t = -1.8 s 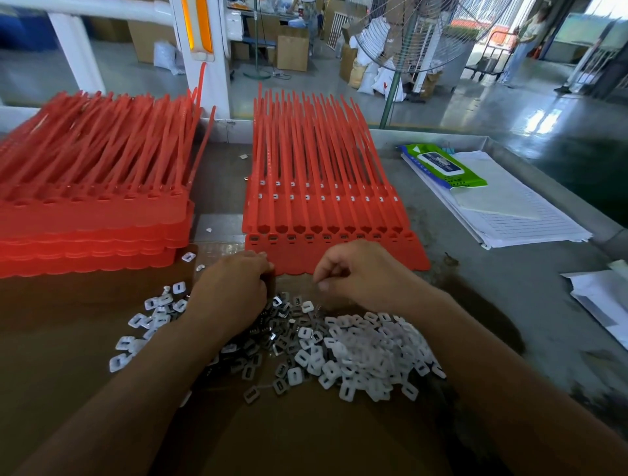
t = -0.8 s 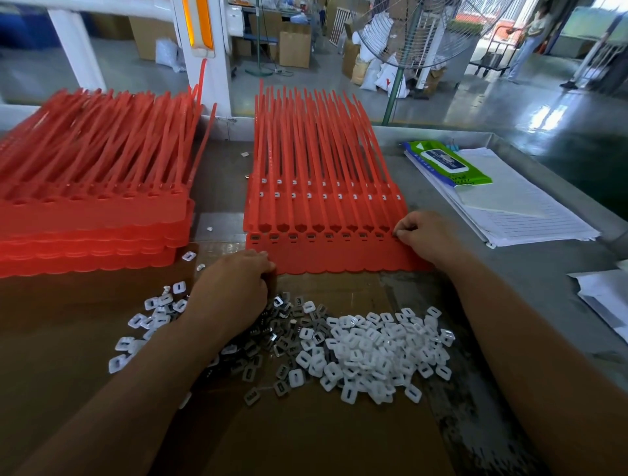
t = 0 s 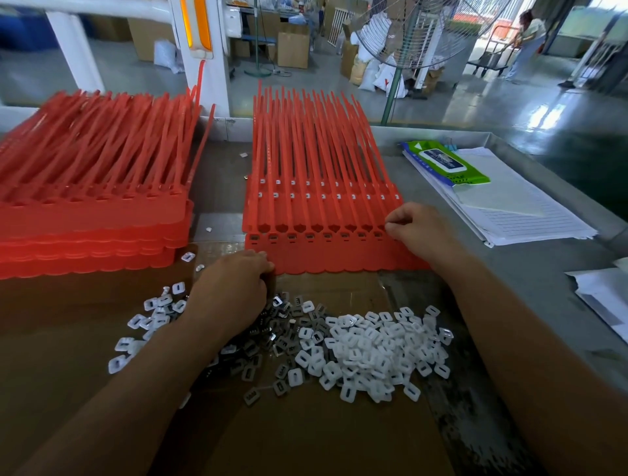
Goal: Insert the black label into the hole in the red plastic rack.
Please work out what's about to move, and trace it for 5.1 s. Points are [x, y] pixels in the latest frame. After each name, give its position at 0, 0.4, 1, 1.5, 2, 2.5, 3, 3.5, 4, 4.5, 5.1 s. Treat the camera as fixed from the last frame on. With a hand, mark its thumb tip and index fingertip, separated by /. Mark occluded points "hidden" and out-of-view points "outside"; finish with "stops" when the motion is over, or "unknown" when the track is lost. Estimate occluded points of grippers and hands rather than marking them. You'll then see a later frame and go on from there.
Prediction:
small black metal label: hidden hidden hidden hidden [352, 249] [411, 228] [407, 234] stops
white plastic label: hidden hidden hidden hidden hidden hidden hidden hidden hidden [366, 319] [354, 278]
right hand: [382, 222]/[382, 223] [299, 295]/[297, 292] [289, 307]/[281, 303] [301, 288]/[294, 288] [348, 254]/[345, 253] [413, 224]/[407, 221] [408, 233]/[402, 232] [408, 236]/[404, 225] [379, 257]/[379, 253] [359, 322]/[351, 313] [344, 276]/[343, 275]

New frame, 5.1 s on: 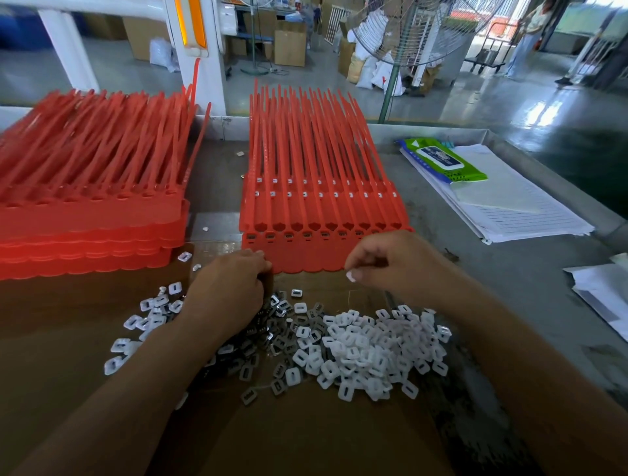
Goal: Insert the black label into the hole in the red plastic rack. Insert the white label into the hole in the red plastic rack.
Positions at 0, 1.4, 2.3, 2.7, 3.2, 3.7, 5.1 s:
white plastic label: [351, 276] [250, 235] stops
white plastic label: hidden hidden hidden hidden hidden [326, 317] [285, 231]
left hand: [253, 269]/[273, 249] [255, 274]/[276, 257] [255, 272]/[276, 251] [256, 272]/[276, 252] [259, 272]/[274, 263] [254, 270]/[274, 249] [257, 269]/[274, 253]
right hand: [342, 274]/[341, 273] [252, 222]/[251, 223] [249, 226]/[258, 223] [246, 226]/[253, 225] [279, 252]/[277, 248] [320, 316]/[313, 309] [283, 227]/[278, 229]

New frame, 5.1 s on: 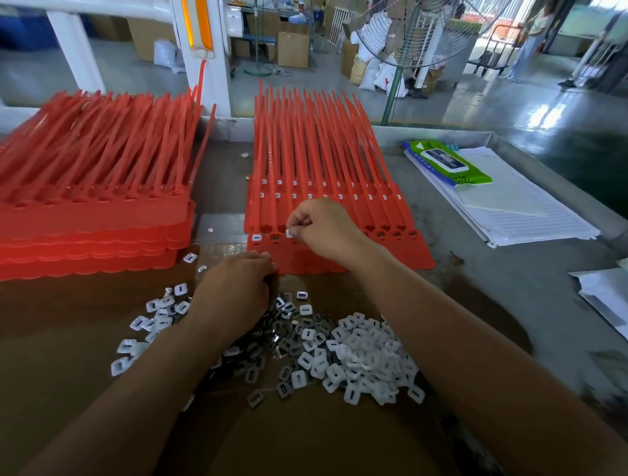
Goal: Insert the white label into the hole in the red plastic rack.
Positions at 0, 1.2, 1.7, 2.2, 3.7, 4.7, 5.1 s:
white plastic label: [290, 233] [275, 238] stops
right hand: [289, 229]/[284, 231] [273, 231]/[277, 223] [276, 233]/[271, 230] [341, 306]/[337, 301] [300, 222]/[293, 226] [289, 234]/[296, 227] [288, 233]/[301, 217]

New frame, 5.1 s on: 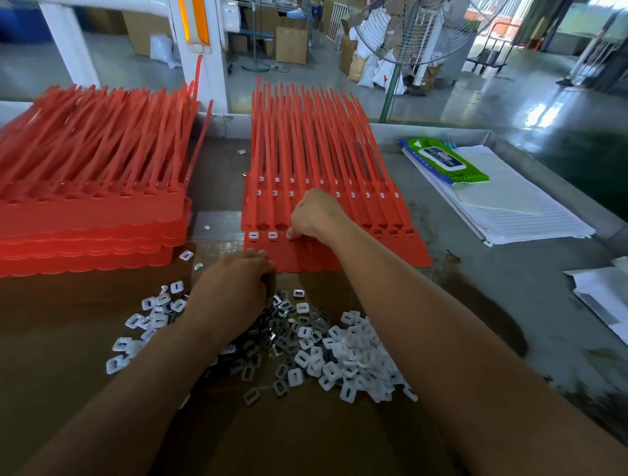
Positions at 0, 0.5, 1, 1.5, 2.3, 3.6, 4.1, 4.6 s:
white plastic label: hidden hidden [345, 320] [342, 319] [335, 276] [307, 235] stops
right hand: [283, 232]/[297, 216] [298, 223]/[295, 222] [339, 292]/[338, 292] [334, 318]/[334, 312] [330, 272]/[331, 273] [308, 232]/[303, 227] [311, 231]/[308, 227] [319, 234]/[318, 228]

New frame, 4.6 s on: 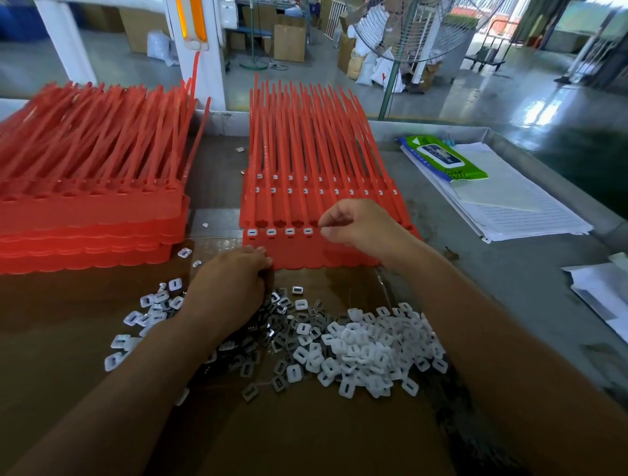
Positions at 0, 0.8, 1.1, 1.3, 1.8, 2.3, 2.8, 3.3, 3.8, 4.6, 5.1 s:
white plastic label: [355, 314] [351, 310] [350, 309] [346, 307] [330, 308] stops
white plastic label: hidden hidden hidden hidden [348, 310] [343, 261] [332, 233] [325, 231] stops
right hand: [318, 231]/[316, 225] [350, 303]/[349, 306] [345, 299]/[338, 303] [340, 296]/[322, 289] [343, 311]/[340, 306] [335, 253]/[335, 259] [332, 229]/[327, 229] [328, 222]/[320, 225] [323, 227]/[320, 228] [327, 225]/[325, 221] [354, 261]/[357, 261]

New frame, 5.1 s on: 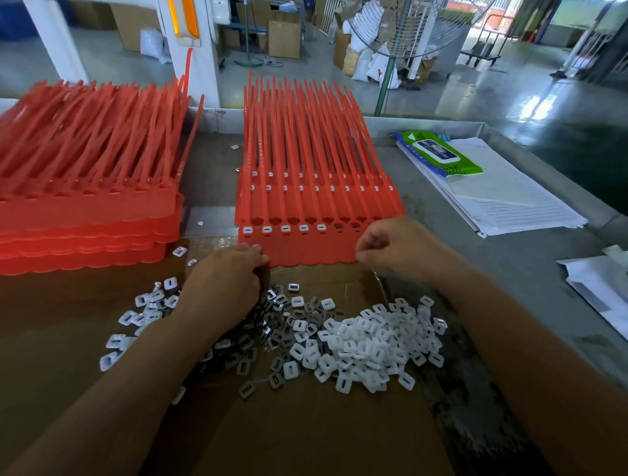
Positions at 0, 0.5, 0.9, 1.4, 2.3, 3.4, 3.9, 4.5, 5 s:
white plastic label: hidden [378, 316] [373, 311] [359, 274] [339, 224] stops
white plastic label: hidden hidden hidden hidden [400, 301] [400, 301] [400, 301] [399, 299] [396, 286]
right hand: [350, 257]/[353, 257] [367, 311]/[366, 308] [366, 314]/[353, 304] [350, 288]/[355, 292] [337, 217]/[332, 221] [331, 227]/[336, 217] [340, 219]/[340, 214] [394, 300]/[397, 293] [390, 289]/[396, 282]

